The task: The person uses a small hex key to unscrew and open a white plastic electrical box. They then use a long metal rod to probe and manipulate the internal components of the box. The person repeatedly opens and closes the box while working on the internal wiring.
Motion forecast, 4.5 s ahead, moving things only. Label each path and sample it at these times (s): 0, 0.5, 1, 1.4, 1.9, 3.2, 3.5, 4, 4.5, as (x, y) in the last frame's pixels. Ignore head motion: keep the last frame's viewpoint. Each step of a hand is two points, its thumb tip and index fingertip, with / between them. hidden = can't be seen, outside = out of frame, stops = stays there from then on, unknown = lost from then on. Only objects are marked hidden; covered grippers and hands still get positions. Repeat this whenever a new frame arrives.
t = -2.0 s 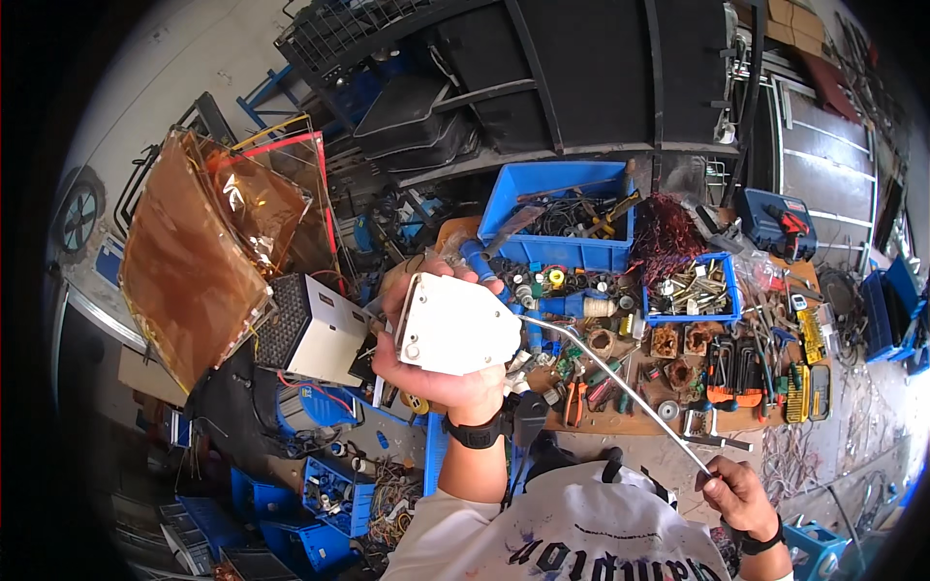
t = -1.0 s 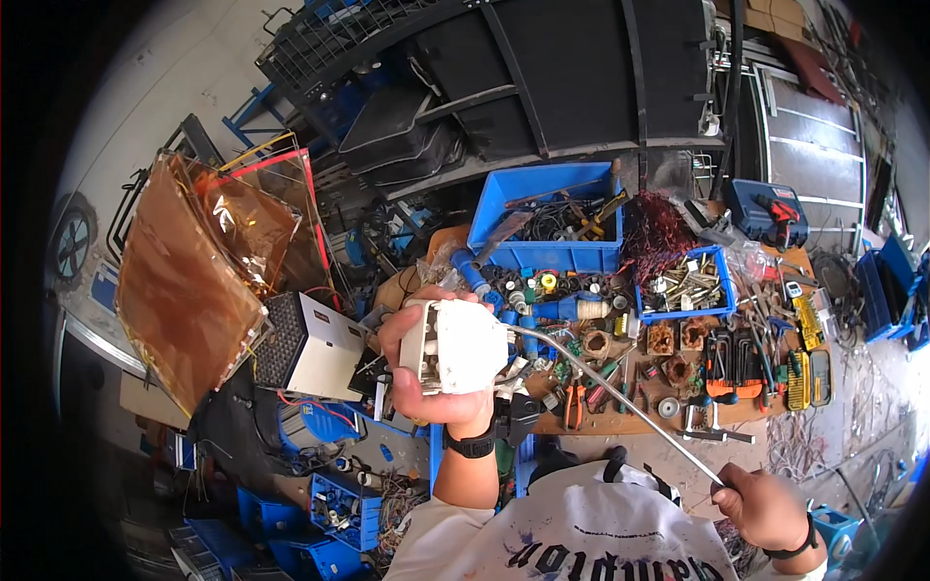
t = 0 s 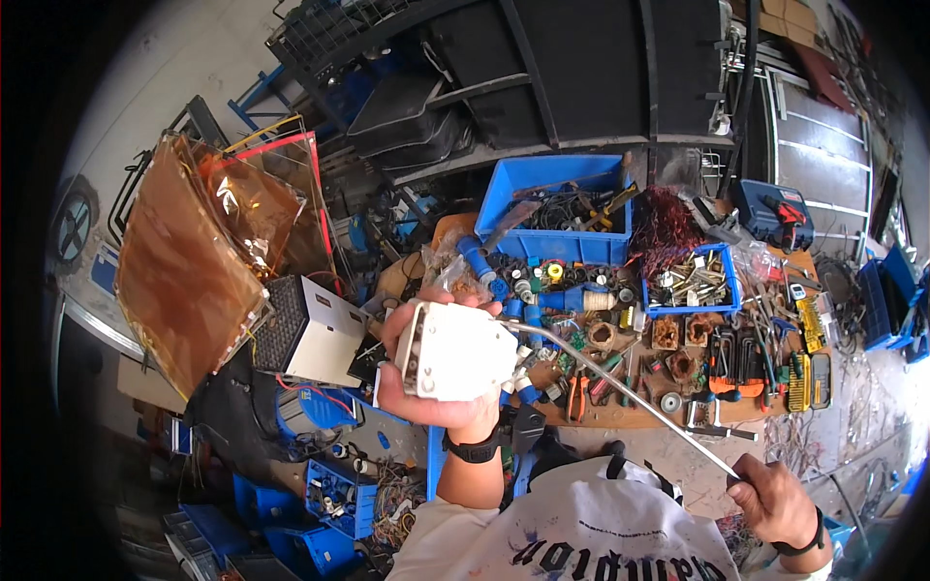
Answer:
white plastic electrical box: (456, 352) (455, 308) (463, 304) (461, 305) (470, 298) (480, 274) (494, 290) (495, 306) (508, 307)
long bent metal rod: (634, 397) (644, 387) (649, 383) (648, 379) (653, 367) (641, 335) (654, 340) (641, 354) (640, 360)
left hand: (374, 370)/(408, 300) (377, 315)/(430, 270) (379, 314)/(433, 266) (379, 328)/(413, 275) (405, 319)/(412, 270) (459, 296)/(433, 254) (435, 264)/(472, 248) (428, 281)/(500, 250) (443, 290)/(502, 252)
right hand: (728, 493)/(739, 483) (735, 479)/(747, 469) (735, 479)/(751, 469) (736, 477)/(752, 465) (747, 474)/(760, 458) (722, 441)/(738, 423) (734, 439)/(750, 425) (715, 455)/(732, 447) (715, 448)/(718, 466)

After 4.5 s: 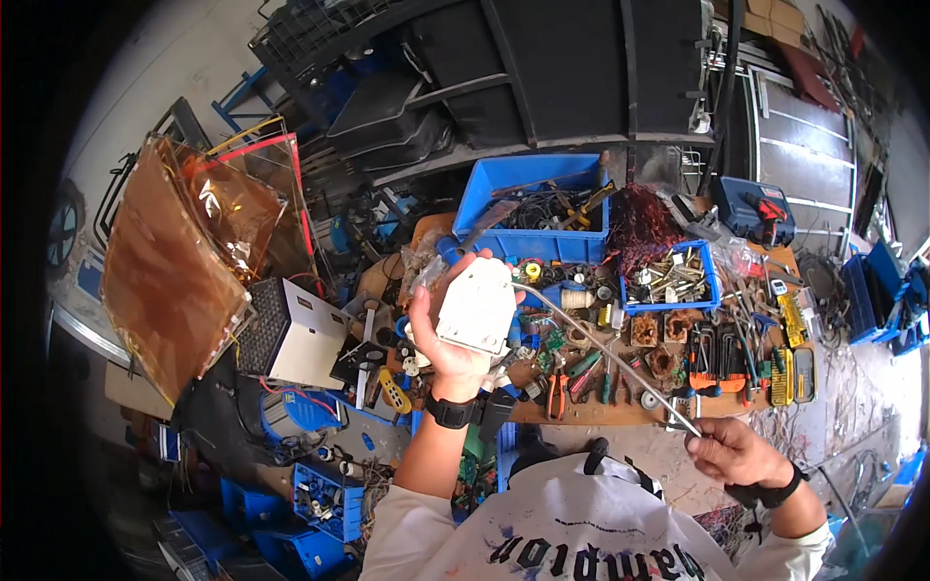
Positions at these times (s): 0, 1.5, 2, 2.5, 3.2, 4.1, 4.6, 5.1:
white plastic electrical box: (478, 306) (492, 336) (501, 347) (509, 347) (520, 385) (526, 391) (524, 388) (524, 397)
long bent metal rod: (613, 357) (642, 359) (643, 366) (649, 357) (657, 383) (653, 381) (651, 372) (673, 390)
left hand: (415, 291)/(472, 252) (449, 314)/(489, 279) (460, 322)/(500, 288) (473, 324)/(515, 295) (485, 340)/(542, 356) (498, 361)/(545, 363) (496, 368)/(542, 365) (517, 411)/(548, 368)
right hand: (691, 443)/(695, 462) (753, 400)/(749, 419) (742, 408)/(744, 415) (726, 394)/(739, 392) (751, 403)/(767, 399) (739, 390)/(749, 385) (735, 380)/(746, 376) (771, 390)/(785, 385)

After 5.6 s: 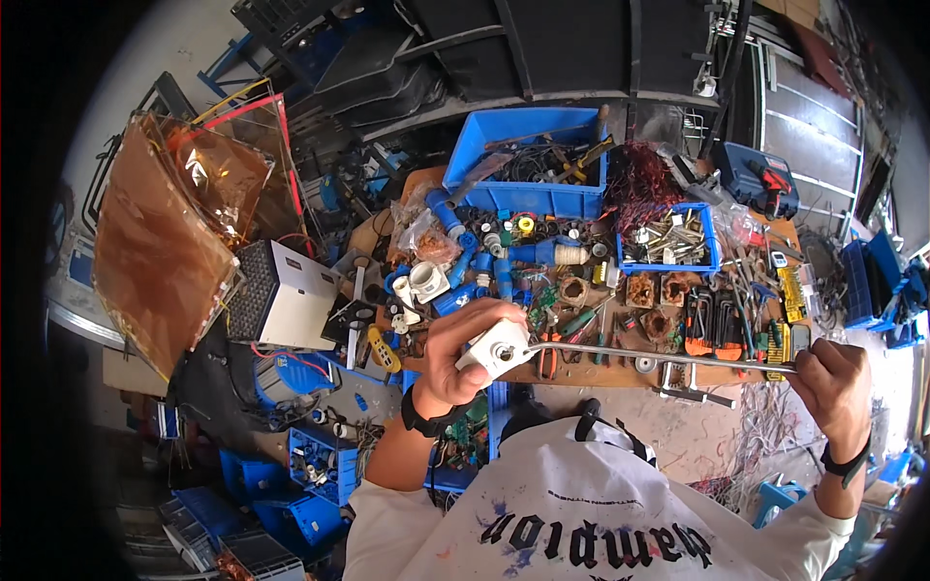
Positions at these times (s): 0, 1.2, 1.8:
white plastic electrical box: (496, 350) (436, 308) (368, 261)
long bent metal rod: (667, 357) (586, 314) (525, 280)
left hand: (481, 374)/(516, 315) (374, 286)/(422, 264) (317, 240)/(380, 227)
right hand: (787, 380)/(808, 372) (698, 382)/(709, 359) (645, 363)/(650, 340)

